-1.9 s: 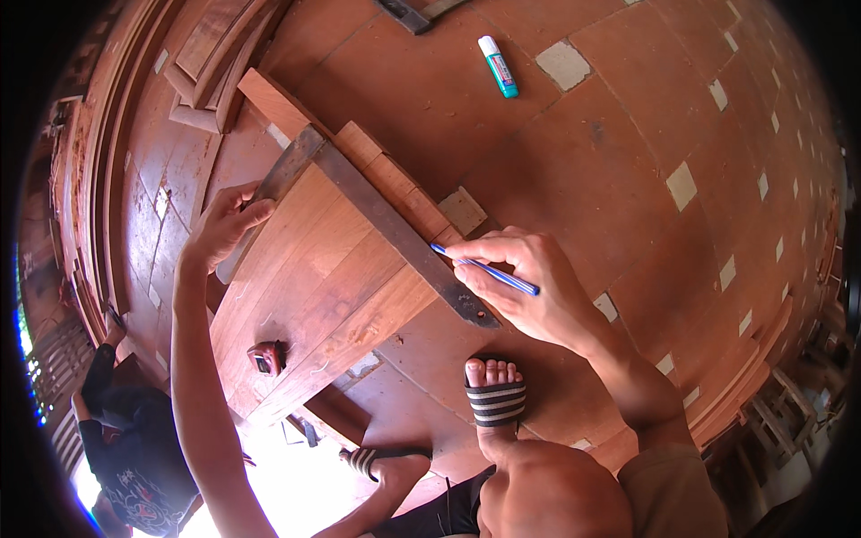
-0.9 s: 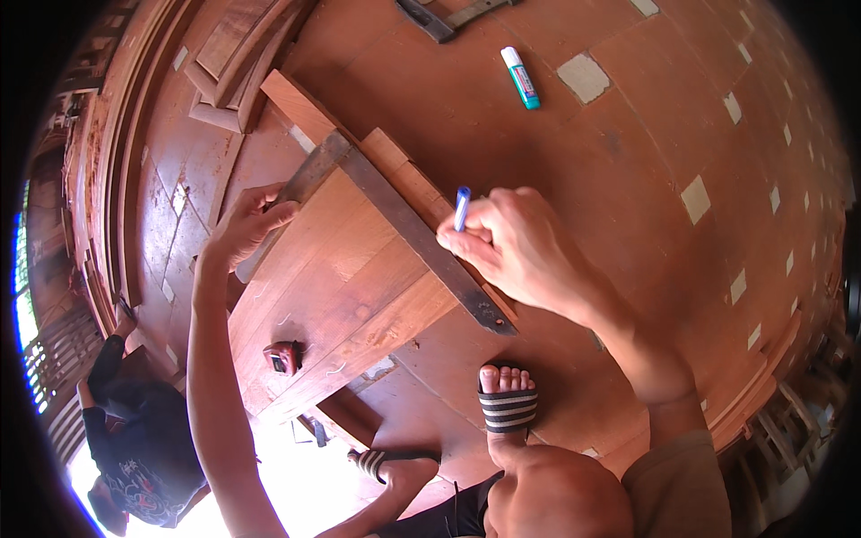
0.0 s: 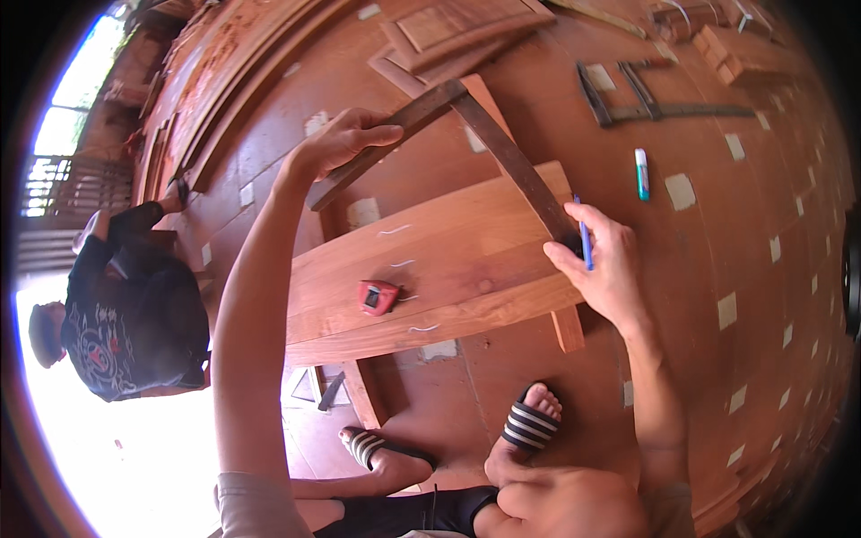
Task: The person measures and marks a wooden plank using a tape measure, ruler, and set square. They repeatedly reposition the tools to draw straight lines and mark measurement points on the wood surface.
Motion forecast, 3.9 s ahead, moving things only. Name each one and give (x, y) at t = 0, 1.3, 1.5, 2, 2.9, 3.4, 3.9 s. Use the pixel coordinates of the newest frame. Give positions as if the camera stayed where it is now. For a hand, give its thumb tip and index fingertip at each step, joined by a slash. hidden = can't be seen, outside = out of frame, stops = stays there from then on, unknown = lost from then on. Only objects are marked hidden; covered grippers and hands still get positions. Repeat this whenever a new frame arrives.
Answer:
blue ballpoint pen: (584, 234) (311, 220) (298, 225) (584, 206) (617, 226) (611, 227) (606, 232)
dark metal L-shaped square: (506, 151) (398, 154) stops
red tape measure: (378, 297) (271, 259) (254, 274) (365, 280) (428, 283) stops
left hand: (400, 134)/(398, 145) (308, 259)/(284, 227) (299, 261)/(270, 224) (265, 319)/(270, 309) (269, 331)/(272, 331) (264, 339)/(267, 340) (263, 339)/(266, 341)
right hand: (548, 238)/(568, 203) (290, 237)/(289, 220) (273, 246)/(267, 230) (561, 216)/(568, 211) (596, 235)/(601, 230) (591, 231)/(596, 230) (582, 237)/(591, 233)

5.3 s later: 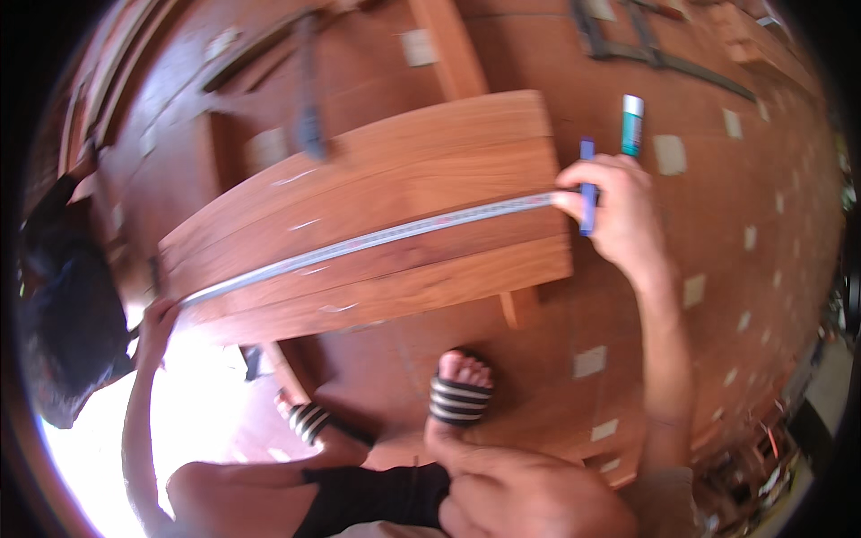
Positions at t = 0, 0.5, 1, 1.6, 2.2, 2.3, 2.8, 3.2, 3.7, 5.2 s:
blue ballpoint pen: (588, 188) (611, 178) (610, 176) (222, 298) (242, 307) (242, 304) (238, 305) (238, 306) (236, 307) (319, 352)
red tape measure: (357, 243) (292, 264) (284, 263) (212, 293) (208, 298) (208, 295) (207, 295) (208, 295) (210, 294) (237, 283)
left hand: (179, 310)/(183, 310) (191, 302)/(191, 296) (194, 297)/(195, 292) (193, 302)/(193, 296) stops
right hand: (560, 199)/(570, 186) (590, 188)/(598, 178) (580, 154)/(574, 127) (209, 305)/(215, 299) (230, 304)/(227, 297) (230, 302)/(226, 293) (228, 300)/(222, 293) (229, 303)/(222, 295) (228, 303)/(221, 298) (292, 323)/(304, 338)

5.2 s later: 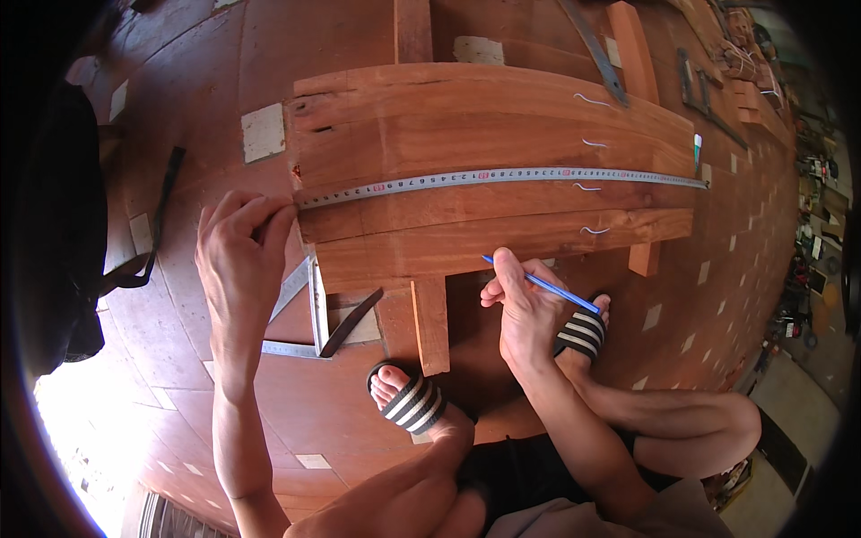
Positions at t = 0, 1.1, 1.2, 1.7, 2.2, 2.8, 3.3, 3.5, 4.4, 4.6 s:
blue ballpoint pen: (543, 284) (574, 33) (580, 23) (567, 194) (564, 50) (531, 51) (528, 52) (528, 52) (471, 9) (372, 77)
dark metal L-shaped square: (589, 34) outside outside (489, 34) (435, 125) (414, 132) (413, 133) (414, 133) (410, 135) (416, 167)
red tape measure: (484, 176) (211, 249) (211, 253) (200, 289) stops
left hand: (283, 210)/(280, 203) (210, 226)/(214, 229) (218, 234)/(217, 238) (511, 274)/(511, 279) (452, 289)/(459, 305) (427, 274)/(452, 295) (422, 265)/(446, 286) (424, 262)/(445, 281) (420, 263)/(446, 288) (420, 262)/(448, 288)
right hand: (501, 251)/(500, 274) (573, 41)/(588, 42) (573, 39)/(581, 43) (463, 162)/(450, 169) (508, 53)/(512, 12) (475, 67)/(478, 29) (472, 68)/(471, 32) (473, 70)/(475, 33) (385, 44)/(395, 75) (342, 144)/(379, 127)

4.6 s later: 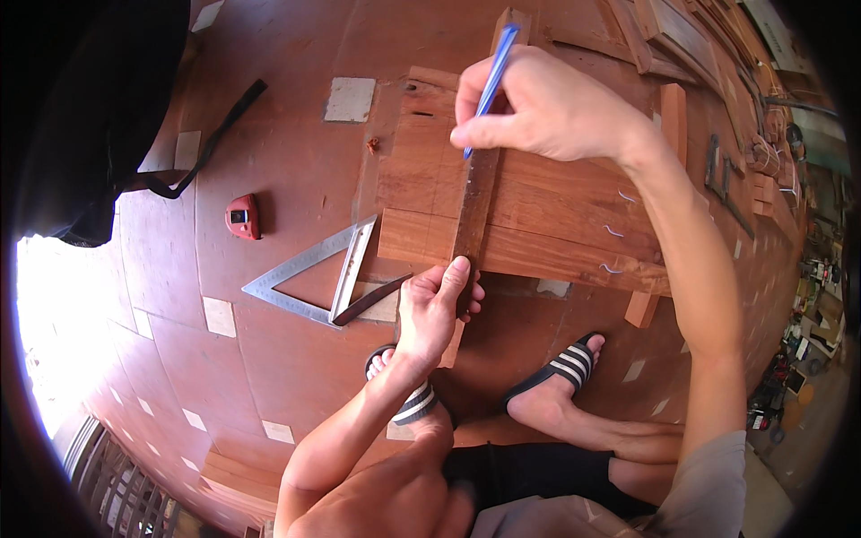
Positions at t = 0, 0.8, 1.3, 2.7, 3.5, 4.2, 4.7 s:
blue ballpoint pen: (491, 89) (442, 148) (439, 143) (425, 198) (419, 195) (435, 134) (457, 62)
dark metal L-shaped square: (480, 175) (476, 211) (476, 209) (492, 118) (493, 116) (477, 203) (483, 152)
right hand: (456, 130)/(477, 130) (441, 188)/(461, 168) (443, 182)/(459, 156) (432, 242)/(449, 217) (434, 234)/(451, 210) (447, 174)/(457, 154) (464, 98)/(474, 87)

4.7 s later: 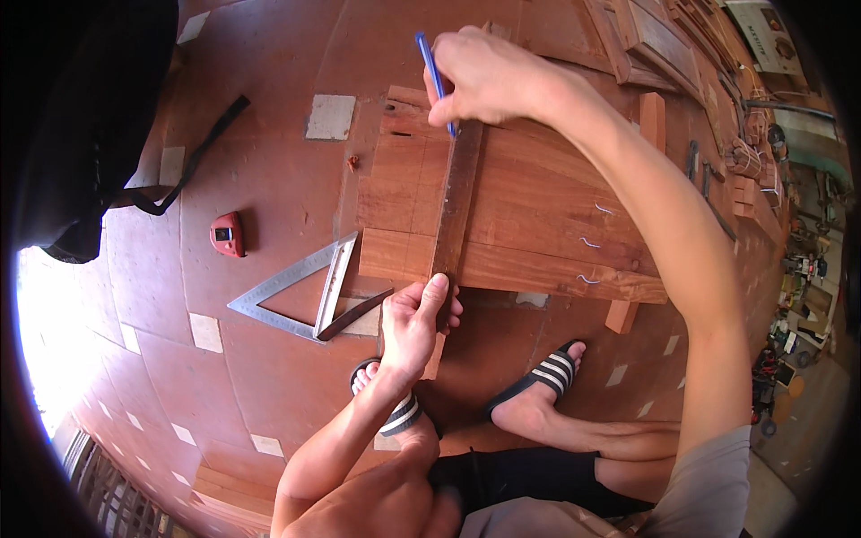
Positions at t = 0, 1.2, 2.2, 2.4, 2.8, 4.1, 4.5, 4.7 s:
blue ballpoint pen: (436, 81) (401, 230) (561, 94) (570, 111) (597, 61) (701, 246) (687, 280) (678, 276)
dark metal L-shaped square: (461, 168) (466, 150) (461, 166) (461, 162) outside (530, 19) stops
red tape measure: (227, 235) (227, 235) (227, 235) (227, 235) (227, 235) (477, 210) (505, 237) (487, 237)
left hand: (440, 275)/(458, 297) (440, 273)/(455, 300) (439, 272)/(453, 301) (426, 273)/(446, 303) (256, 241)/(228, 218) (400, 237)/(373, 204) (250, 225)/(260, 214) (246, 225)/(254, 215)
right hand: (442, 117)/(453, 105) (417, 262)/(431, 244) (538, 115)/(540, 92) (555, 134)/(557, 100) (583, 60)/(601, 62) (671, 262)/(674, 245) (671, 280)/(671, 279) (663, 277)/(662, 276)

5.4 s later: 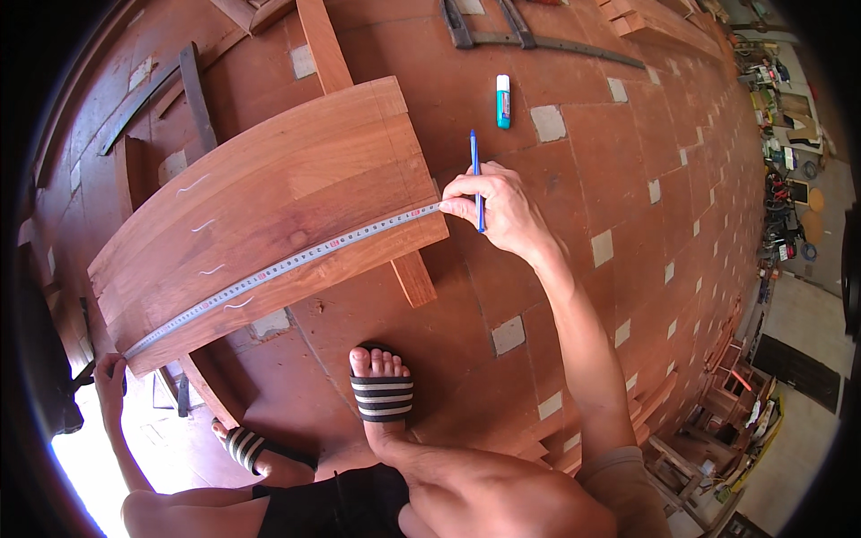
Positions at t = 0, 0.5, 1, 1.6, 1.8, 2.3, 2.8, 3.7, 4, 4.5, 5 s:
blue ballpoint pen: (478, 182) (474, 182) (473, 183) (483, 182) (491, 176) (514, 165) (532, 169) (490, 181) (480, 186) (476, 187) (416, 244)
red tape measure: (269, 273) (266, 277) (264, 278) (274, 275) (271, 277) (246, 289) (226, 299) (275, 276) (279, 273) (270, 279) (254, 331)
left hand: (121, 369)/(122, 364) (121, 368)/(122, 364) (122, 365)/(123, 363) (125, 364)/(126, 364) (132, 361)/(132, 359) (138, 357)/(136, 352) (140, 355)/(136, 347) (132, 356)/(131, 356) (124, 368)/(124, 368) (122, 372)/(122, 371) (125, 392)/(126, 390)
right hand: (439, 205)/(450, 200) (438, 206)/(446, 201) (437, 207)/(445, 202) (453, 201)/(460, 195) (461, 199)/(468, 194) (489, 186)/(491, 178) (499, 180)/(507, 167) (460, 203)/(466, 195) (444, 207)/(452, 199) (440, 206)/(448, 201) (390, 271)/(393, 262)

